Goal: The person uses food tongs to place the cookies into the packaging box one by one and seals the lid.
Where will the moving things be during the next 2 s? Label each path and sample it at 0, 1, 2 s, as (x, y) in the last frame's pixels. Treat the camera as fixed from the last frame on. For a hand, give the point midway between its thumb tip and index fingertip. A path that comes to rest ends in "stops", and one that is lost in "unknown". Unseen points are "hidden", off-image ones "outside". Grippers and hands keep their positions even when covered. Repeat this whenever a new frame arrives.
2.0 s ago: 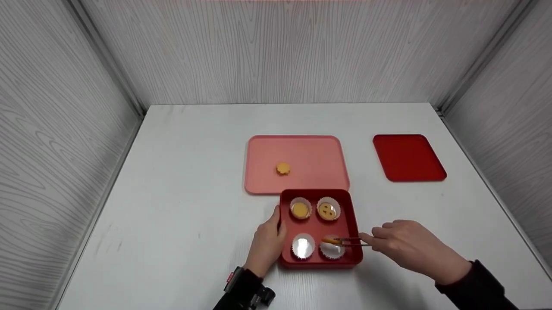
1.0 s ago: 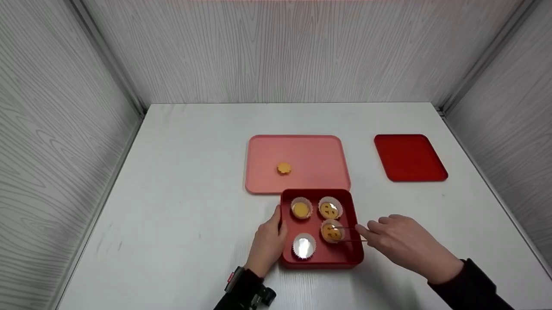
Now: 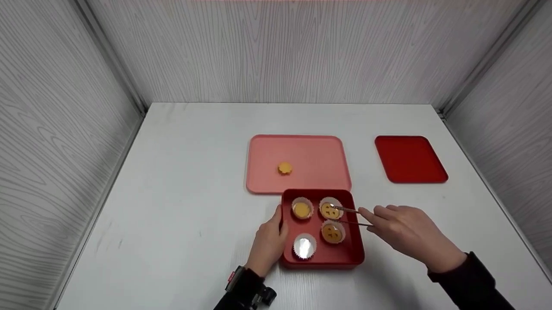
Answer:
metal food tongs: (362, 219) (355, 189) (334, 177)
right hand: (361, 217) (350, 187) (327, 175)

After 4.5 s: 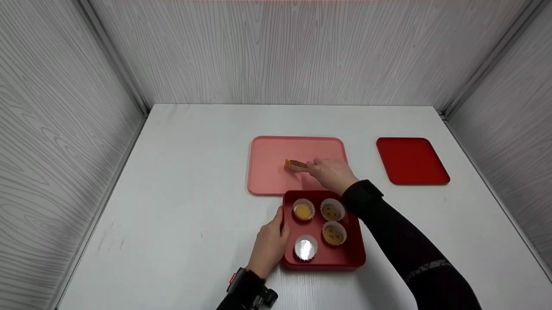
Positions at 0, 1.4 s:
metal food tongs: (312, 169) (327, 177)
right hand: (302, 164) (322, 173)

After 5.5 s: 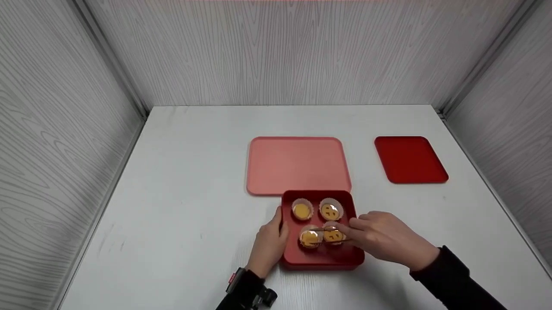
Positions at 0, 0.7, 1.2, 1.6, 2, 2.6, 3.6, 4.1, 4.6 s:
metal food tongs: (343, 234) (365, 209) (379, 195) (385, 200) (383, 205) (376, 210) stops
right hand: (338, 231) (361, 207) (374, 192) (382, 193) (380, 196) (374, 202) (387, 185) (398, 181) (409, 180)

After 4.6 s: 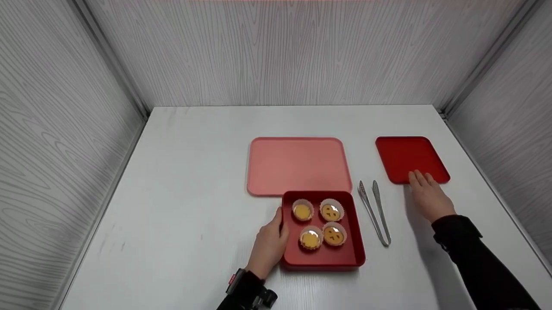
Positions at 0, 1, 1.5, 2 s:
red square box lid: (412, 160) (419, 171) (419, 167) (398, 152)
right hand: (410, 180) (410, 191) (411, 181) (412, 155)

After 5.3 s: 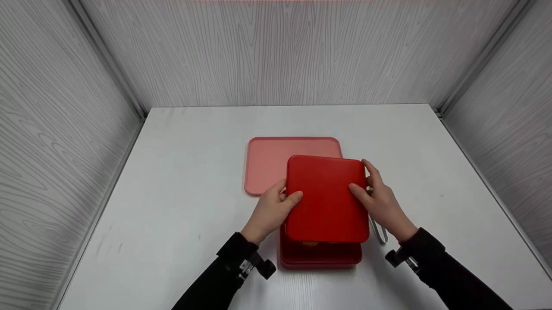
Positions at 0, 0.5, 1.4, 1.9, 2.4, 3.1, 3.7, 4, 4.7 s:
red square box lid: (326, 199) (322, 212) (320, 224) (320, 226) (320, 228) (319, 221) stops
left hand: (297, 182) (285, 188) (286, 203) (285, 202) (282, 206) (287, 198) (292, 197) (302, 210) (302, 211)
right hand: (351, 168) (344, 180) (340, 192) (340, 194) (340, 196) (342, 190) (335, 196) (328, 206) (327, 207)

